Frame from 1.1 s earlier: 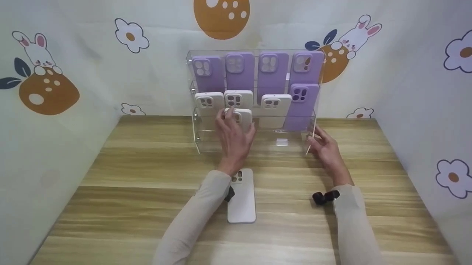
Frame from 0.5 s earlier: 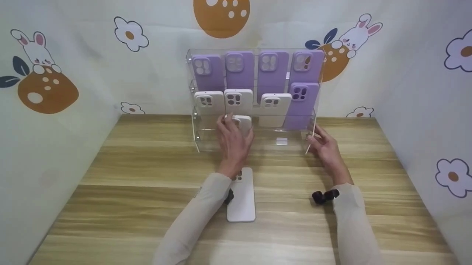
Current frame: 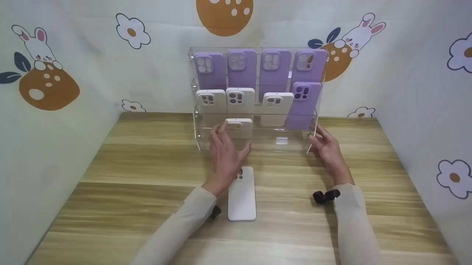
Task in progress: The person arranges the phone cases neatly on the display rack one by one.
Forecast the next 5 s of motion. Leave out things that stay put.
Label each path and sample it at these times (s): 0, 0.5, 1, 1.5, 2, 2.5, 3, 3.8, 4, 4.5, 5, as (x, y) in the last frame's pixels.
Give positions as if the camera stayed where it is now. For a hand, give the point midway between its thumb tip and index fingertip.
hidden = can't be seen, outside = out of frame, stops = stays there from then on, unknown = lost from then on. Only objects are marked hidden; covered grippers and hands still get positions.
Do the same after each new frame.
white phone case: (241, 194) (241, 194) (241, 194) (241, 193) (246, 187) (267, 155) (271, 129) (269, 122) (269, 123) (272, 129) (271, 133)
left hand: (236, 134) (235, 156) (244, 169) (247, 178) (252, 173) (272, 139) (276, 111) (273, 105) (273, 108) (276, 118) (274, 122)

